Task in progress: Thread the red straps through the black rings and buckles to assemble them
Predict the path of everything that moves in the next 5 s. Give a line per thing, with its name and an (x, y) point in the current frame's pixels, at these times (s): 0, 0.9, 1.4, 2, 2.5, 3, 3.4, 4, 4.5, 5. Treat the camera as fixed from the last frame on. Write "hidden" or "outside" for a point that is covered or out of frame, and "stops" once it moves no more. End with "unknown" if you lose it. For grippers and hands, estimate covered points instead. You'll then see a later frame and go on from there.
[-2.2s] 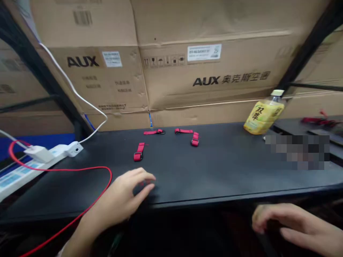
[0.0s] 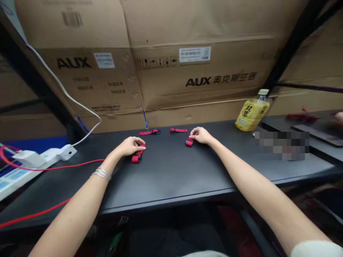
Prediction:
red strap with black buckle: (137, 156) (137, 156) (138, 157) (144, 156) (145, 155) (147, 155) stops

